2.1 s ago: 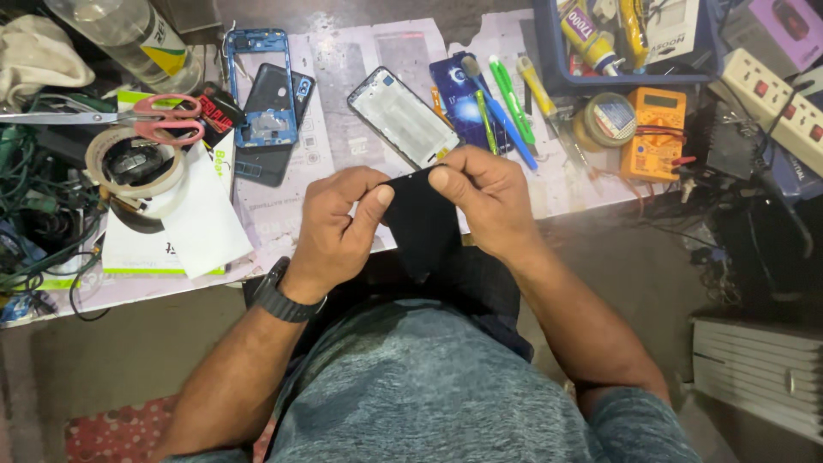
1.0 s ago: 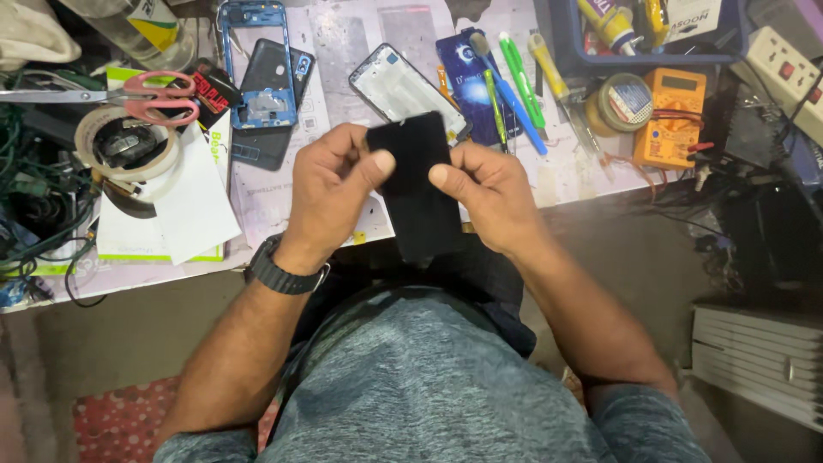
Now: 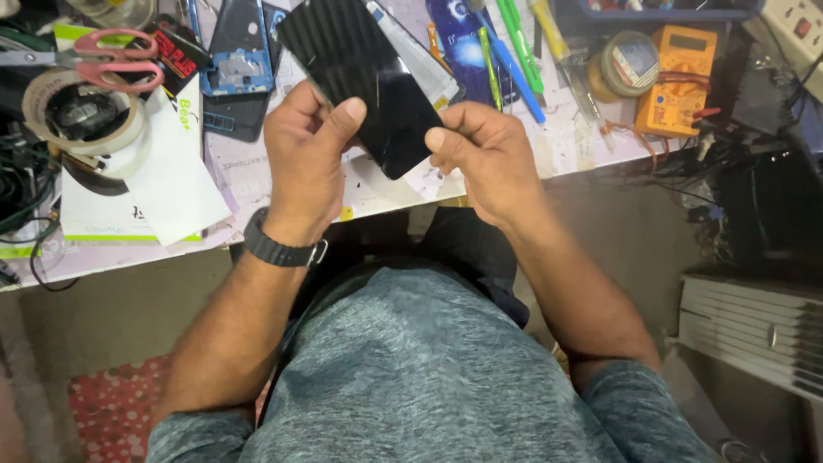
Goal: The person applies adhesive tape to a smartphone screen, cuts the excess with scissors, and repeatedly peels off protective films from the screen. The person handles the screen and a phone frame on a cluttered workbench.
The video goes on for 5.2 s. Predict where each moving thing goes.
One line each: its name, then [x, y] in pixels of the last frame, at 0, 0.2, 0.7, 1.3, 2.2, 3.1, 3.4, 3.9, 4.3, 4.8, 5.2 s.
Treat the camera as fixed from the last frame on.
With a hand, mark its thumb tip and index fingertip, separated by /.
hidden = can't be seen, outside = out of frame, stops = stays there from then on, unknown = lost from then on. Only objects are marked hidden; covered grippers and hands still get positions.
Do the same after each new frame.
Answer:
smartphone screen with black front and white back: [361, 82] [365, 69] [307, 118] [336, 127] [403, 182] [423, 193] [431, 200] [433, 196] [433, 203] [433, 207] [424, 208]
left hand: [358, 104]/[357, 97] [357, 97]/[352, 79] [297, 109]/[325, 49] [337, 129]/[369, 73] [392, 171]/[405, 150] [414, 189]/[430, 162] [412, 195]/[412, 165] [415, 201]/[413, 183] [418, 200]/[412, 174] [415, 195]/[407, 167] [412, 183]/[403, 173]
right hand: [431, 141]/[429, 128] [425, 141]/[428, 125] [413, 177]/[420, 155] [421, 188]/[411, 179] [434, 156]/[427, 154] [457, 133]/[454, 142] [469, 161]/[464, 161] [455, 185]/[459, 171] [452, 190]/[460, 175] [452, 188]/[459, 176] [447, 170]/[453, 172]

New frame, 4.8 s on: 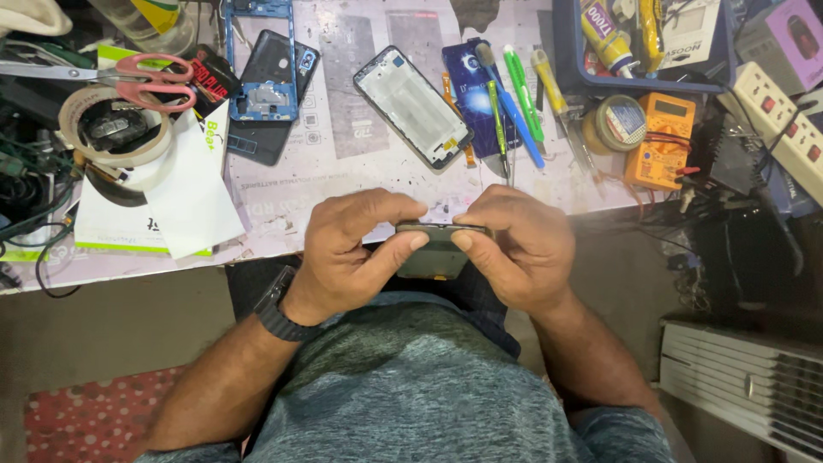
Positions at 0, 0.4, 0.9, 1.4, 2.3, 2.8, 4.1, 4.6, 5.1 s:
smartphone screen with black front and white back: [438, 250] [429, 250] [416, 231] [404, 207] [422, 215] [433, 160] [438, 144] [414, 146] [422, 180]
left hand: [422, 237]/[418, 211] [420, 226]/[413, 216] [393, 186]/[390, 176] [375, 157]/[367, 150] [402, 158]/[395, 152] [413, 183]/[409, 177] [413, 203]/[428, 205] [417, 190]/[423, 188] [418, 185]/[406, 128]
right hand: [457, 233]/[465, 223] [453, 216]/[458, 218] [445, 176]/[447, 195] [428, 181]/[432, 196] [445, 142]/[450, 172] [458, 158]/[454, 171] [480, 184]/[459, 177] [456, 184]/[430, 183] [450, 209]/[423, 216]

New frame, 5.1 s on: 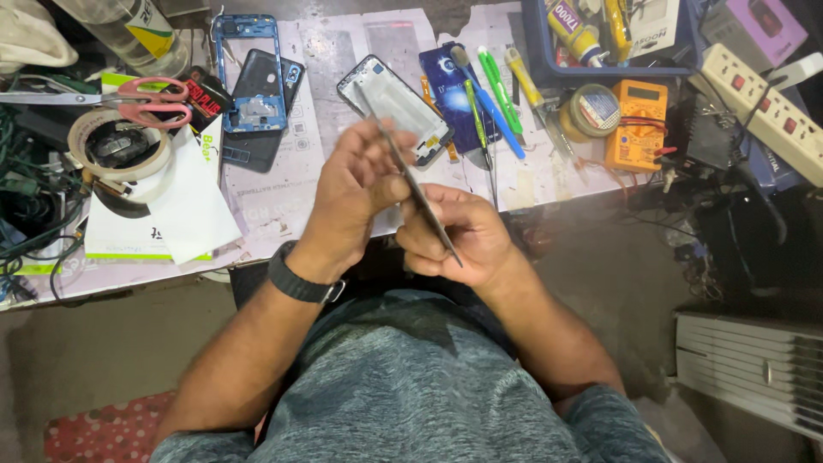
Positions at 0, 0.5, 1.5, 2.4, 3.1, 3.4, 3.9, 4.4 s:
smartphone screen with black front and white back: [410, 177] [387, 164] [387, 171] [402, 189] [403, 197] [401, 204] [385, 183] [396, 198]
left hand: [405, 180]/[392, 131] [377, 168]/[381, 133] [395, 181]/[393, 145] [406, 197]/[413, 157] [400, 202]/[414, 170] [400, 206]/[416, 170] [381, 182]/[394, 153] [390, 198]/[409, 167]
right hand: [439, 202]/[415, 211] [457, 204]/[432, 205] [430, 237]/[429, 231] [442, 203]/[443, 203] [430, 234]/[435, 234] [442, 178]/[447, 178] [407, 257]/[414, 255] [403, 268]/[413, 267]

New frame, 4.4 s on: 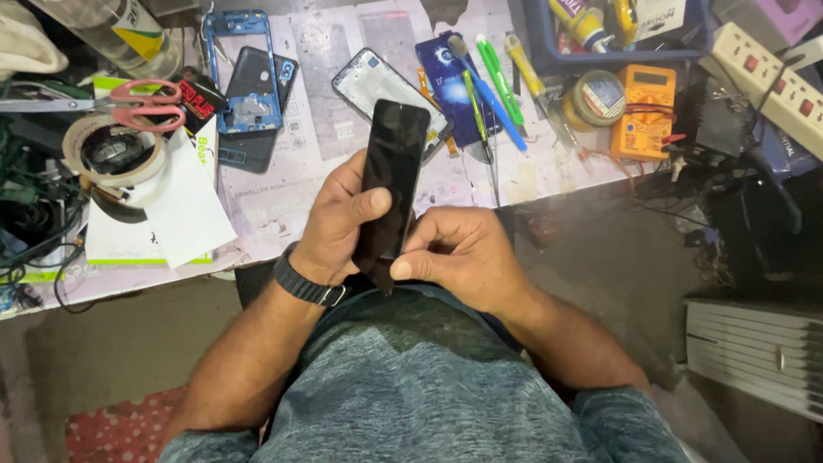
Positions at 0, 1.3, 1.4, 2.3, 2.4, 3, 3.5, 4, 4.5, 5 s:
smartphone screen with black front and white back: [391, 193] [410, 209] [397, 192] [407, 185] [409, 177] [400, 168] [403, 152] [364, 158] [384, 170] [272, 126]
left hand: [383, 193]/[403, 161] [410, 204]/[423, 172] [399, 188]/[409, 160] [383, 170]/[364, 95] [399, 192]/[358, 96] [374, 171]/[378, 159] [396, 156]/[385, 108] [343, 144]/[390, 103] [384, 190]/[388, 172] [258, 134]/[259, 122]
right hand: [400, 264]/[410, 263] [456, 164]/[458, 163] [432, 196]/[436, 195] [445, 202]/[434, 207] [448, 196]/[437, 205] [437, 188]/[429, 192] [427, 203]/[431, 183] [428, 203]/[425, 177] [440, 187]/[427, 185] [438, 185]/[438, 169]

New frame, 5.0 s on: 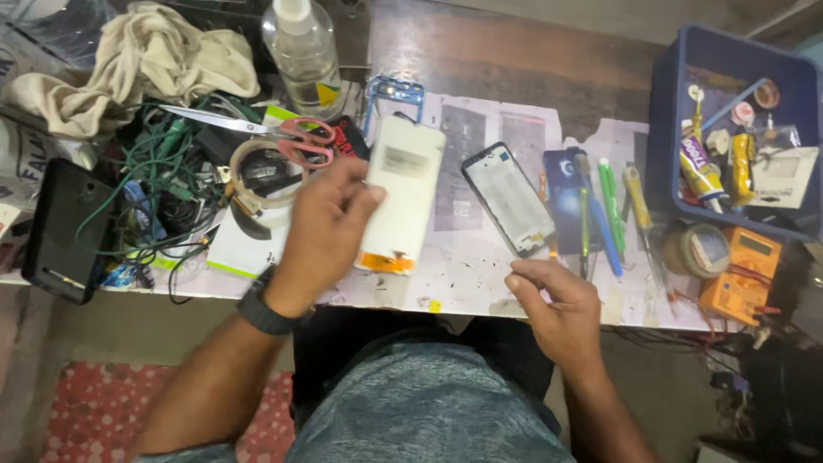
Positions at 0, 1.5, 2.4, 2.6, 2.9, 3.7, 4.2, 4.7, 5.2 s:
smartphone screen with black front and white back: [400, 194] [374, 171] [383, 178] stops
black-edged phone frame with silver plate: [508, 199] [497, 202] [467, 226] [464, 236] [464, 241] [469, 245] [470, 250] [473, 252] [485, 254]
left hand: [379, 193]/[381, 181] [362, 183]/[340, 163] [444, 232]/[449, 219] [442, 240]/[448, 229] [441, 251]/[452, 231] [436, 257]/[461, 230] [452, 250]/[463, 226] [464, 240]/[458, 210] [471, 239]/[469, 207]
right hand: [512, 279]/[516, 265] [493, 242]/[528, 204] [499, 294]/[512, 242] [515, 304]/[508, 264] [511, 313]/[506, 277] [499, 316]/[503, 285] [490, 321]/[493, 291] [787, 199]/[797, 187] [711, 184]/[730, 176]

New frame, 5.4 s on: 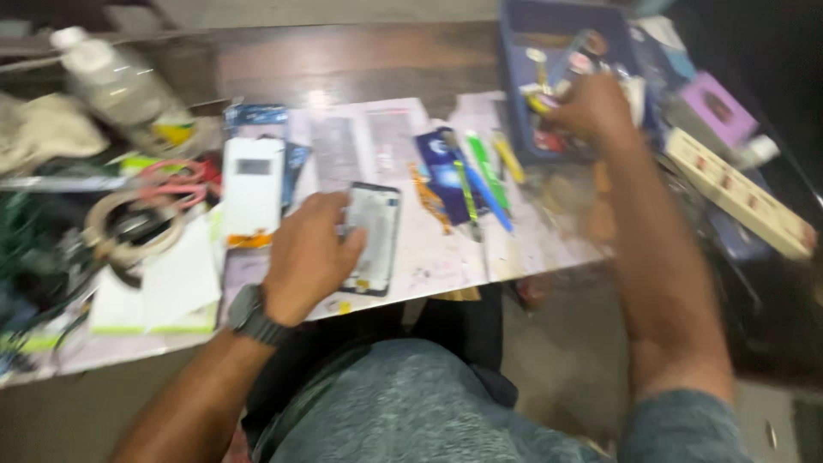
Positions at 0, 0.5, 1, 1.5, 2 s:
yellow and purple T7000 glue tube: [548, 105] [591, 77] [460, 215] [471, 262] [513, 198]
left hand: [357, 230]/[345, 201] [381, 215]/[378, 184] [398, 239]/[393, 226] [413, 275]/[405, 274] [389, 264]/[371, 235]
right hand: [544, 125]/[561, 111] [613, 65]/[601, 60] [446, 213]/[437, 200] [454, 260]/[445, 246] [508, 187]/[528, 175]

